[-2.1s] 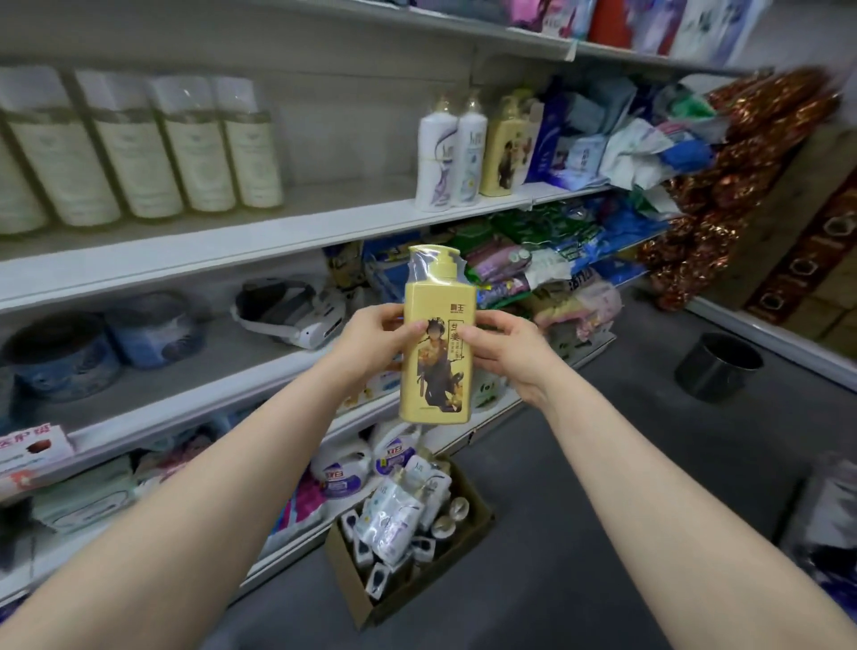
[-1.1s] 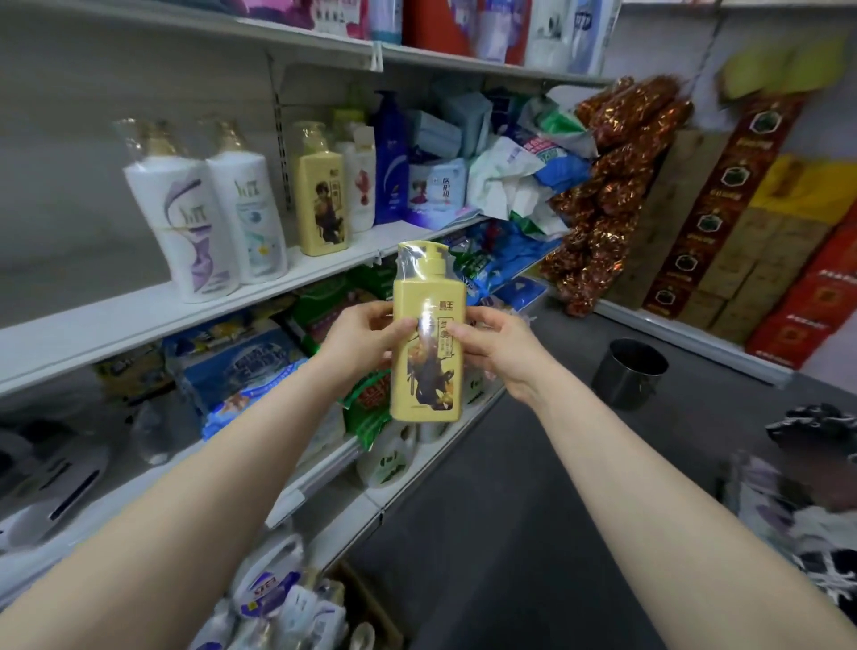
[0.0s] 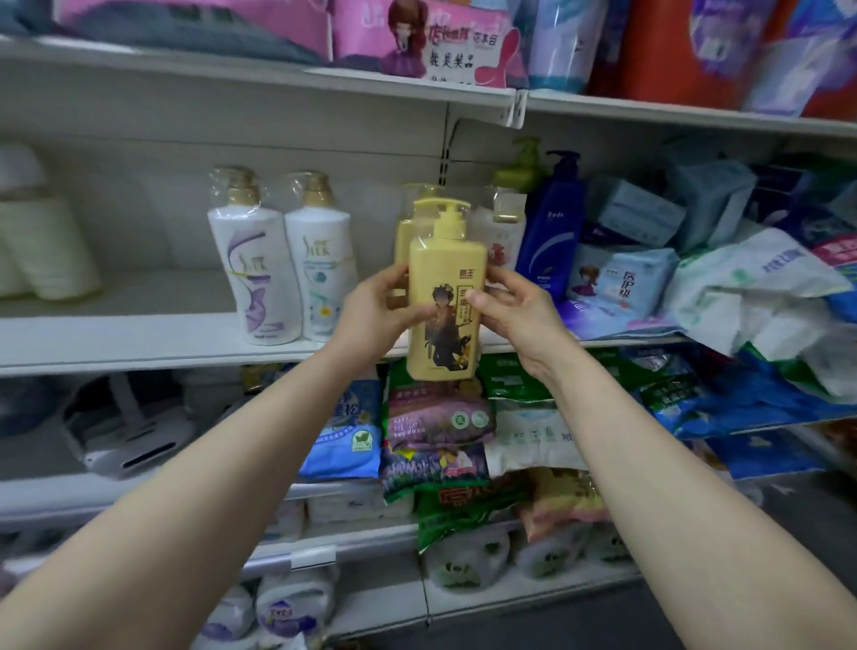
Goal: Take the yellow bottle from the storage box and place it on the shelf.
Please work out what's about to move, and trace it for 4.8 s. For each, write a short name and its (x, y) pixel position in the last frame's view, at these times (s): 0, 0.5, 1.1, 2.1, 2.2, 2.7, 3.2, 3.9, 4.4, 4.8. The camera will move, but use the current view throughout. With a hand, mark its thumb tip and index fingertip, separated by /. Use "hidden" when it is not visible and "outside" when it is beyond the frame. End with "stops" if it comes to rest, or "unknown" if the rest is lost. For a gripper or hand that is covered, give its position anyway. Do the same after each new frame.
yellow pump bottle with a figure on the label: (446, 298) (432, 280) (429, 276) (428, 263) (427, 263) (423, 255) (423, 251) (424, 253) (424, 253) hidden
left hand: (435, 308)/(420, 263) (424, 291)/(404, 248) (416, 324)/(401, 273) (412, 309)/(403, 282) (411, 308)/(402, 280) (406, 298)/(401, 274) (403, 293)/(399, 271) (317, 322)/(312, 302) outside outside
right hand: (469, 299)/(475, 269) (451, 285)/(458, 252) (434, 317)/(453, 280) (435, 304)/(456, 280) (434, 302)/(455, 278) (430, 292)/(450, 267) (428, 288)/(448, 267) (350, 325)/(361, 313) (45, 430)/(45, 416) outside

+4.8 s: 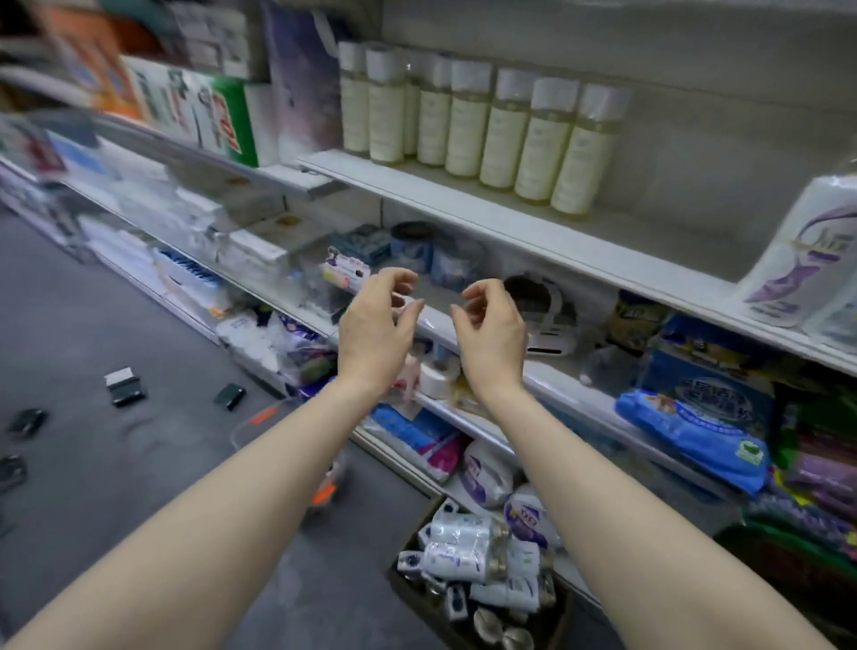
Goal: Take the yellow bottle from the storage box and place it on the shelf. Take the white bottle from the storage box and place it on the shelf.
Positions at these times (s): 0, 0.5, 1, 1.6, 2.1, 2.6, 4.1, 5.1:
white Head & Shoulders bottle with blue pump: hidden (285, 479) (285, 479) (285, 479) (285, 479) (285, 479) (291, 464) (275, 429)
left hand: (417, 301)/(415, 282) (269, 299)/(264, 285) (219, 255)/(216, 243) (206, 273)/(207, 264) (227, 325)/(229, 320) (251, 401)/(254, 395) (278, 464)/(289, 452) (270, 414)/(271, 418)
right hand: (456, 308)/(466, 301) (308, 301)/(313, 293) (253, 263)/(257, 257) (241, 280)/(241, 274) (254, 328)/(256, 322) (279, 406)/(281, 398) (287, 447)/(293, 447) (280, 414)/(280, 422)

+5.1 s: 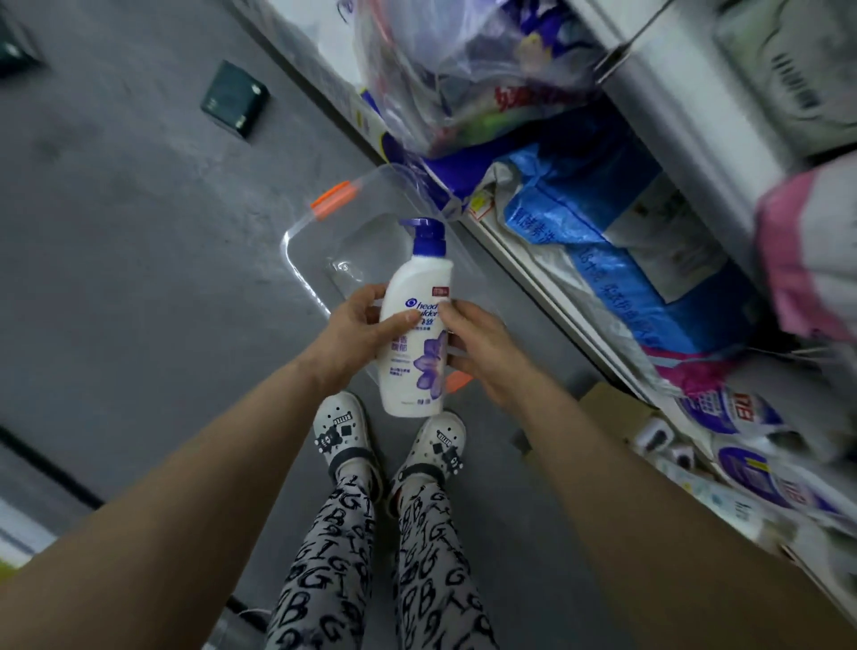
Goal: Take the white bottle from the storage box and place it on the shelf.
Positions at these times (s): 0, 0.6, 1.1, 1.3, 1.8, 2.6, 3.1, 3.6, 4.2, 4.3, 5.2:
white Head & Shoulders bottle with blue pump: (416, 328) (611, 366) hidden hidden hidden hidden hidden hidden hidden hidden hidden
left hand: (419, 318)/(406, 299) (563, 349)/(568, 289) unknown
right hand: (437, 307)/(428, 312) (653, 355)/(624, 345) unknown

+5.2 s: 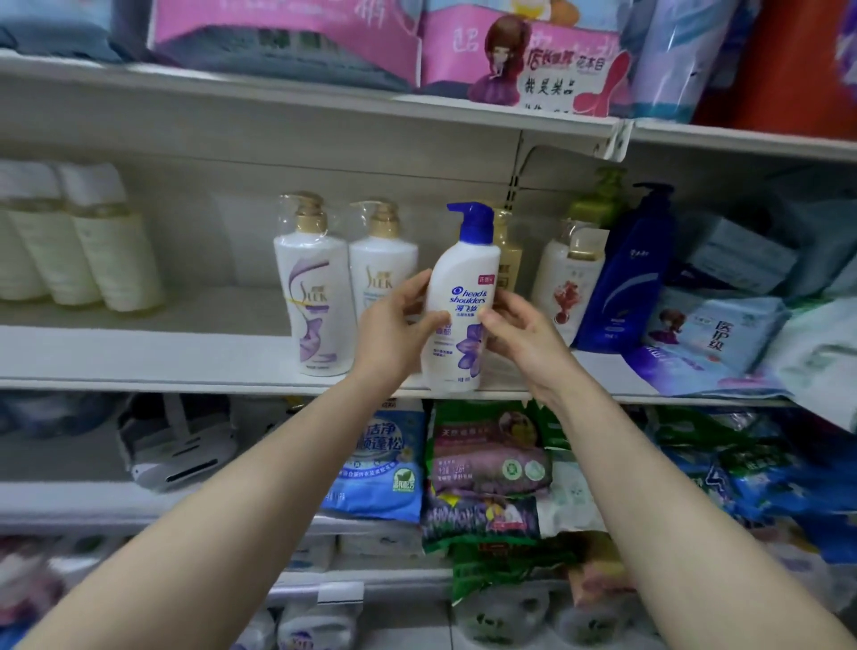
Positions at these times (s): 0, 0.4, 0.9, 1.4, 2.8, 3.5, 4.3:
white Head & Shoulders bottle with blue pump: (459, 307) (460, 309) (451, 304) (429, 300) (432, 280) (441, 294) (441, 294)
white Slek bottle with purple swirl: (316, 296) (316, 296) (316, 296) (316, 296) (316, 296) (316, 296) (276, 271)
left hand: (447, 315)/(433, 269) (439, 334)/(434, 286) (434, 372)/(432, 321) (412, 372)/(410, 318) (414, 360)/(413, 304) (357, 359)/(359, 319) (299, 356)/(301, 309)
right hand: (481, 313)/(479, 290) (462, 356)/(478, 300) (454, 354)/(469, 307) (429, 347)/(452, 304) (426, 334)/(444, 327) (368, 338)/(365, 320) (321, 345)/(319, 318)

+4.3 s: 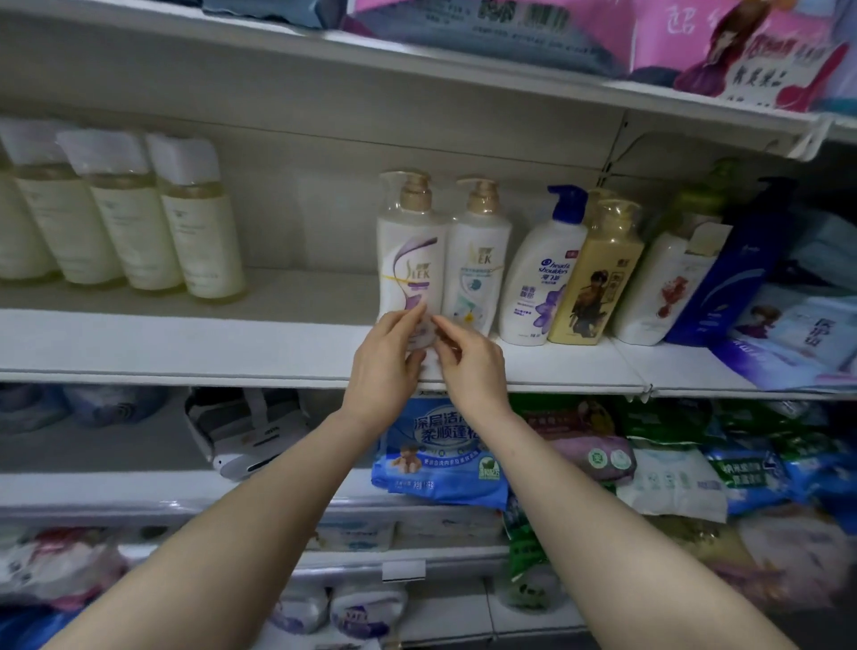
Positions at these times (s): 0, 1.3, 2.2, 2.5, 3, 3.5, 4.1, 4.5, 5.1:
left hand: (418, 353)/(420, 304) outside outside outside outside outside outside outside outside
right hand: (441, 342)/(435, 314) outside outside outside outside outside outside outside outside

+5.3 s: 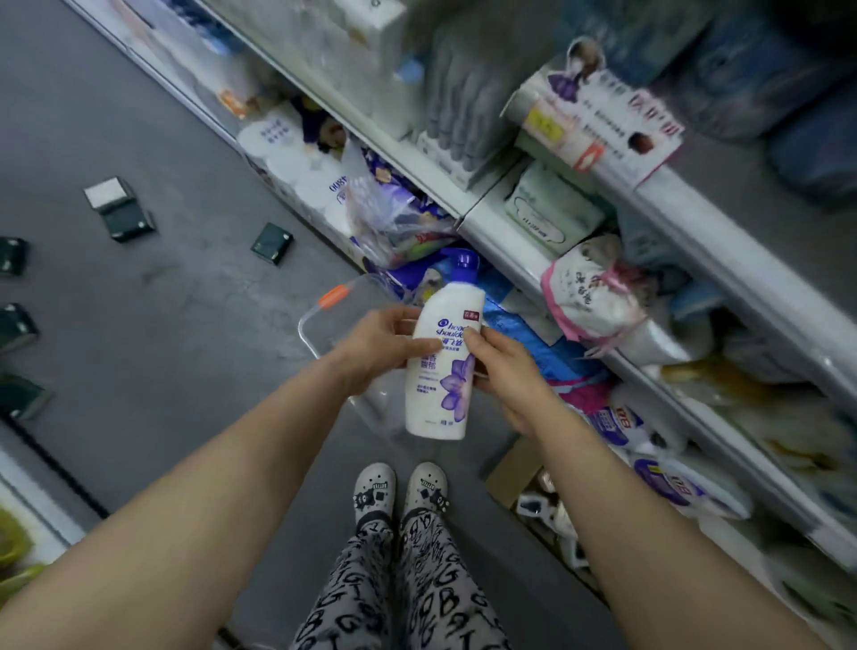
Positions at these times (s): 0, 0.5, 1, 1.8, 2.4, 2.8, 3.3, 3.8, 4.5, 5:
white Head & Shoulders bottle with blue pump: (445, 354) (651, 392) outside hidden hidden hidden hidden hidden hidden hidden
left hand: (439, 350)/(430, 327) (655, 381)/(632, 330) outside unknown
right hand: (464, 334)/(451, 335) (709, 373)/(671, 371) outside unknown

